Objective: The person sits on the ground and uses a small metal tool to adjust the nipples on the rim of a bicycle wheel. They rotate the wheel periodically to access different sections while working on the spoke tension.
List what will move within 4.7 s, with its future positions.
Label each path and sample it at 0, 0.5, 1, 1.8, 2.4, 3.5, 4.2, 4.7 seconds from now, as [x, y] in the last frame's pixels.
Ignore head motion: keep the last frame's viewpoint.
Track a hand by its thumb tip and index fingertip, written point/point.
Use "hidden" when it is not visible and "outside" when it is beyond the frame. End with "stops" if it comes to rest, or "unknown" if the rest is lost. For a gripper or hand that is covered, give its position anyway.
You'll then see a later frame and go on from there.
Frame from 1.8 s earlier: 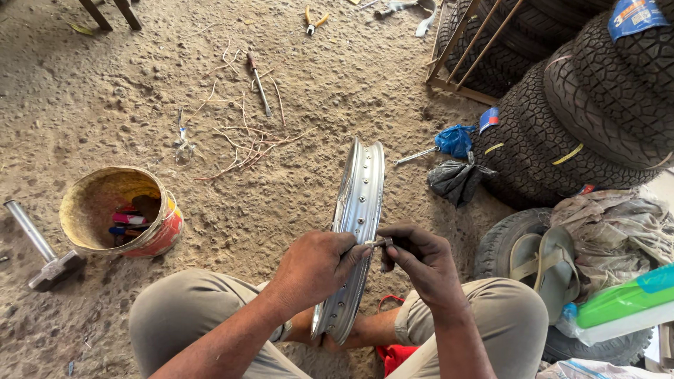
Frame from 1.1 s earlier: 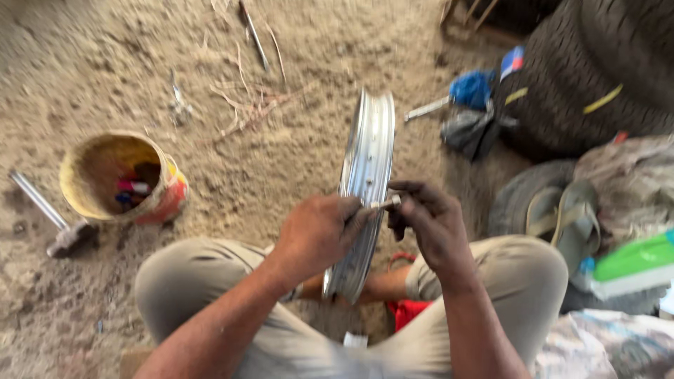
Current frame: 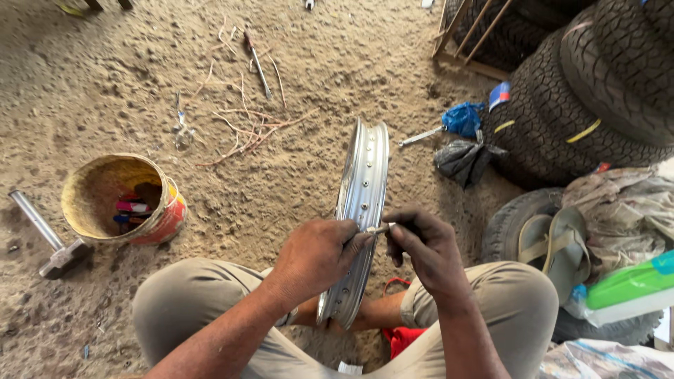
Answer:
left hand: [371, 237]/[349, 245] [373, 240]/[355, 246] [375, 241]/[355, 248] [377, 240]/[355, 249] [375, 242]/[358, 245] [381, 242]/[357, 249] [380, 249]/[356, 255] [383, 249]/[358, 250]
right hand: [396, 231]/[388, 221] [400, 229]/[390, 222] [397, 232]/[387, 224] [398, 235]/[390, 222] [394, 237]/[392, 223] [405, 241]/[403, 224] [402, 244]/[399, 231] [408, 233]/[402, 229]

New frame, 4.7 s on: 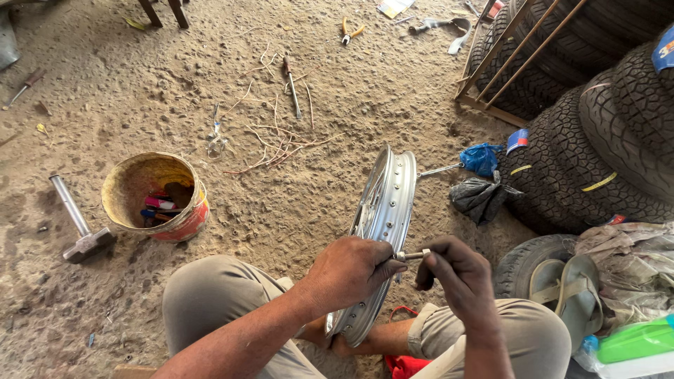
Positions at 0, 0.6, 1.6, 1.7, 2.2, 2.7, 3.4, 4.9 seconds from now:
threaded metal axle rod: [400, 256] [416, 257] [421, 252] [415, 255] [408, 254] [349, 220] [363, 242] [329, 248]
left hand: [405, 268]/[379, 267] [415, 271]/[396, 269] [414, 267]/[399, 264] [413, 266]/[399, 264] [403, 265]/[390, 260] [352, 225]/[354, 215] [336, 220]/[351, 216] [297, 206]/[317, 231]
right hand: [428, 256]/[422, 253] [447, 248]/[439, 243] [447, 245]/[444, 235] [446, 251]/[443, 239] [441, 256]/[434, 242] [371, 255]/[374, 252] [374, 255]/[368, 255] [361, 259]/[340, 268]

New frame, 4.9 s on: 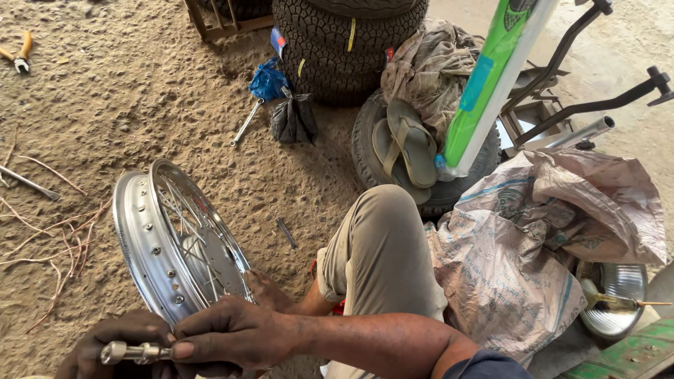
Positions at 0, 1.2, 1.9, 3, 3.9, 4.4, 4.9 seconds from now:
threaded metal axle rod: [160, 353] [183, 339] [200, 336] [193, 327] [192, 323] [194, 326] [192, 339]
left hand: [87, 348]/[147, 335] [161, 345]/[180, 329] [169, 365]/[172, 307] [162, 347]/[165, 311] [171, 346]/[161, 304] [182, 341]/[168, 297] [153, 355]/[162, 304]
right hand: [183, 347]/[177, 371] [209, 331]/[206, 348] [215, 325]/[210, 350] [213, 321]/[209, 350] [215, 312]/[219, 348] [215, 311]/[224, 349] [209, 335]/[213, 361]

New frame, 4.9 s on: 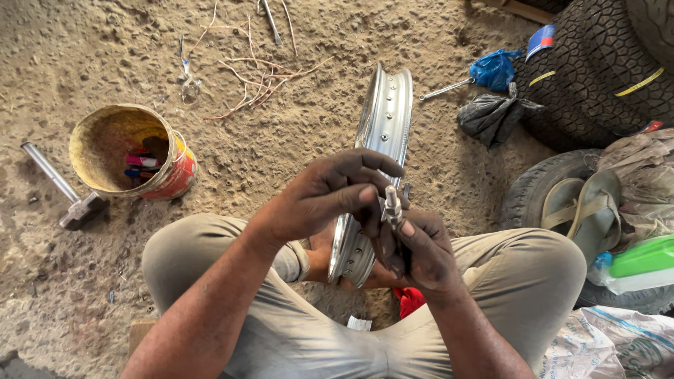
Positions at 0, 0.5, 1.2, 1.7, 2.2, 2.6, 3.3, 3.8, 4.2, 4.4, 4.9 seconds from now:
threaded metal axle rod: [393, 214] [391, 213] [389, 215] [430, 200] [404, 210] [397, 204] [396, 213] [398, 207] [395, 210] [393, 216] [390, 218]
left hand: [378, 201]/[399, 173] [372, 206]/[395, 178] [386, 226]/[402, 212] [407, 259]/[441, 252] [397, 198]/[388, 195] [393, 195]/[391, 191] [388, 192]/[384, 192] [395, 195]/[388, 200] [389, 191]/[383, 198] [392, 191]/[381, 200] [389, 188]/[376, 200]
right hand: [404, 222]/[376, 242] [407, 222]/[391, 256] [403, 220]/[386, 243] [433, 209]/[441, 186] [386, 225]/[391, 216] [396, 213]/[398, 206] [387, 220]/[390, 212] [395, 220]/[393, 209] [395, 215]/[396, 209] [392, 224]/[394, 216] [391, 228]/[392, 217]

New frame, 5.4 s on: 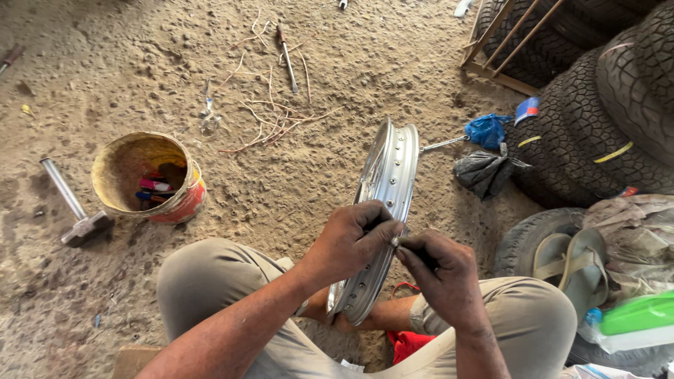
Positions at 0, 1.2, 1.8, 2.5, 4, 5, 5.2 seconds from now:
threaded metal axle rod: [402, 246] [416, 251] [417, 251] [419, 253] [421, 251] [398, 246] [395, 254]
left hand: [401, 230]/[392, 235] [404, 237]/[386, 252] [404, 238]/[387, 247] [398, 240]/[403, 236] [412, 241]/[407, 252] [395, 210]/[397, 246] [394, 209]/[395, 249]
right hand: [402, 252]/[403, 245] [401, 253]/[410, 243] [398, 255]/[413, 249] [403, 260]/[412, 246] [400, 244]/[415, 253] [388, 250]/[388, 242] [402, 234]/[400, 254]

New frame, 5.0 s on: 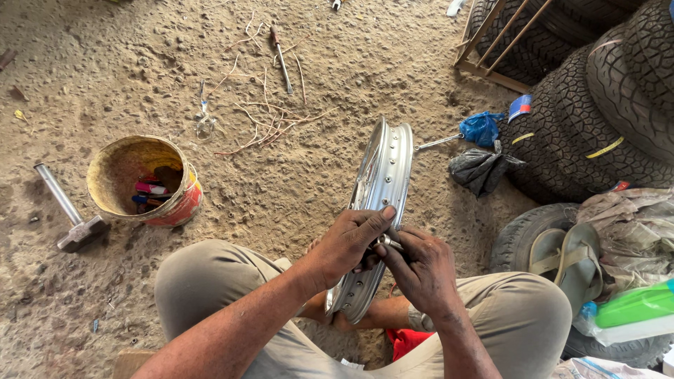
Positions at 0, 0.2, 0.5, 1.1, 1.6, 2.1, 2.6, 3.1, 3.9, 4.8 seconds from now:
silver spoked wheel: [376, 205] [376, 205] [376, 205] [376, 205] [376, 205] [376, 205] [376, 205] [376, 205] [376, 205] [384, 195]
threaded metal axle rod: [393, 244] [389, 252] [391, 251] [392, 250] [392, 250] [420, 236] [423, 229] [438, 219] [487, 216] [338, 171]
left hand: [389, 208]/[391, 244] [387, 208]/[389, 247] [382, 203]/[392, 245] [385, 202]/[395, 248] [394, 207]/[401, 249] [418, 222]/[415, 238] [422, 221]/[415, 214] [425, 201]/[432, 200] [471, 261]/[467, 260] [327, 183]/[321, 183]
right hand: [382, 248]/[383, 241] [396, 232]/[395, 252] [372, 255]/[382, 243] [375, 253]/[383, 246] [384, 253]/[386, 251] [421, 220]/[414, 232] [425, 233]/[422, 226] [448, 223]/[439, 229] [451, 199]/[425, 202] [415, 164]/[436, 186]

